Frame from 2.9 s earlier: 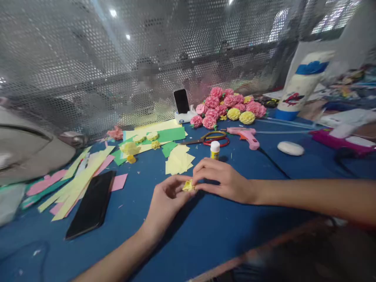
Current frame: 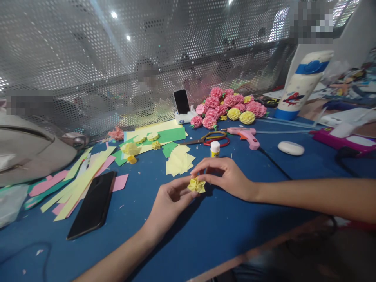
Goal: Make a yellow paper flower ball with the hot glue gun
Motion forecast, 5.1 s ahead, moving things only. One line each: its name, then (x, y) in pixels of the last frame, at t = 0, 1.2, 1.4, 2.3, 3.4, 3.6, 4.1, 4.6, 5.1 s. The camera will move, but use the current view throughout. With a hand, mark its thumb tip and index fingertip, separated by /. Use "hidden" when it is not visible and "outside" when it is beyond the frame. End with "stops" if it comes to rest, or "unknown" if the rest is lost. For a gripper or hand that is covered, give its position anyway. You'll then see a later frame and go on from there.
small yellow folded paper flower: (196, 186) (193, 187) (193, 188) (190, 188) stops
left hand: (201, 191)/(200, 180) (200, 192)/(196, 180) (200, 192)/(197, 182) (199, 192)/(196, 180) (196, 190)/(191, 176) (197, 190)/(192, 176) (192, 183)/(197, 175) (193, 183)/(196, 177) (193, 183)/(195, 178)
right hand: (197, 177)/(192, 176) (199, 185)/(194, 184) (198, 188)/(197, 187) (195, 188)/(196, 186) (198, 181)/(192, 180) (197, 181)/(192, 181) (201, 175)/(194, 179) (195, 186)/(193, 182) (193, 186)/(194, 185)

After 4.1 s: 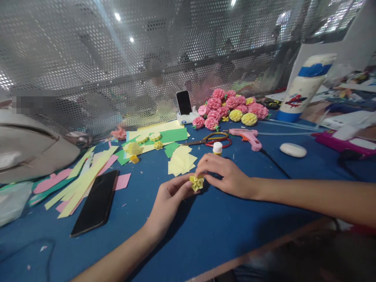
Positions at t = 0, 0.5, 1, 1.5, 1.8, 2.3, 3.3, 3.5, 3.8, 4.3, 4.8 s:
right hand: (205, 174)/(197, 177) (198, 185)/(197, 181) (197, 185)/(198, 184) (199, 186)/(197, 185) (204, 176)/(203, 176) (203, 180)/(201, 178) stops

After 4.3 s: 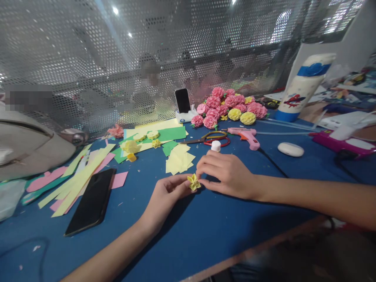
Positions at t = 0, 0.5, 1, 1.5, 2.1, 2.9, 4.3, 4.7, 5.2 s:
left hand: (196, 180)/(199, 176) (194, 180)/(199, 176) (194, 180)/(199, 176) (191, 179)/(196, 176) (200, 190)/(203, 184) (199, 189)/(200, 182) (199, 190)/(196, 179) (200, 191)/(196, 181) (196, 186)/(193, 179)
right hand: (200, 177)/(200, 177) (199, 180)/(197, 179) (197, 179)/(197, 176) (199, 178)/(197, 175) (201, 180)/(198, 181) (200, 183)/(201, 180) (202, 180)/(200, 179) (200, 183)/(197, 180) (194, 185)/(194, 181)

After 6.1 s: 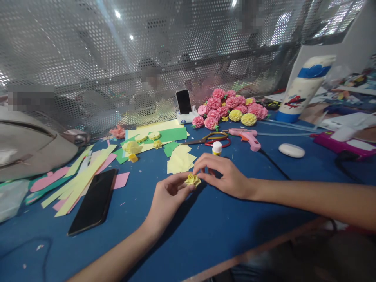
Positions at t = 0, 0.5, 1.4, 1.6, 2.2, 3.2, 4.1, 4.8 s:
small yellow folded paper flower: (193, 180) (195, 184) (193, 181) (194, 181) (197, 189) (198, 192) (196, 191) (197, 189)
left hand: (198, 185)/(196, 176) (201, 186)/(202, 179) (196, 182)/(193, 174) (197, 182)/(195, 176) (194, 182)/(196, 184) (194, 186)/(195, 189) stops
right hand: (198, 175)/(194, 175) (201, 178)/(198, 178) (199, 175)/(199, 175) (198, 177)/(199, 177) (200, 185)/(201, 185) stops

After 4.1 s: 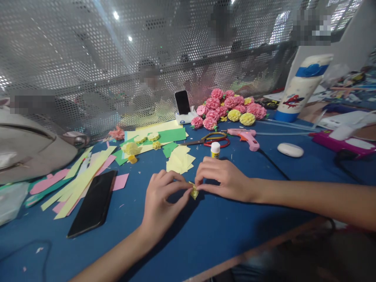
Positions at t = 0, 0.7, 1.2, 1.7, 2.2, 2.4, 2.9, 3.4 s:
small yellow folded paper flower: (194, 192) (194, 190) (192, 186) (190, 183) (190, 179) (183, 169) (171, 127) hidden
left hand: (191, 187)/(194, 190) (191, 188)/(193, 189) (196, 194)/(196, 175) (195, 191)/(193, 175) (188, 179)/(191, 173) (181, 168)/(184, 163) (171, 127)/(171, 121) (134, 136)/(132, 134)
right hand: (197, 189)/(199, 187) (196, 187)/(198, 186) (198, 183)/(199, 181) (199, 182)/(194, 180) (201, 173)/(193, 171) (213, 164)/(202, 167) (234, 168)/(224, 175) (243, 161)/(231, 167)

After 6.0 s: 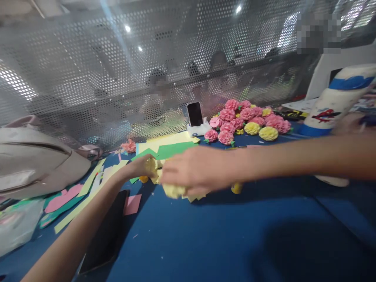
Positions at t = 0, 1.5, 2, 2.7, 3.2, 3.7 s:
yellow glue stick: (237, 188) (236, 174) (232, 172) (219, 175) (219, 177) (226, 173)
yellow glue stick cap: (143, 179) (143, 179) (145, 178) (168, 176) (195, 174) (197, 179)
yellow pleated paper octagon: (175, 190) (188, 218) stops
right hand: (182, 192)/(167, 183) (235, 186)/(230, 184) (233, 184)/(229, 183) (216, 185)/(211, 183) (215, 189)/(209, 187) (219, 183)/(216, 185)

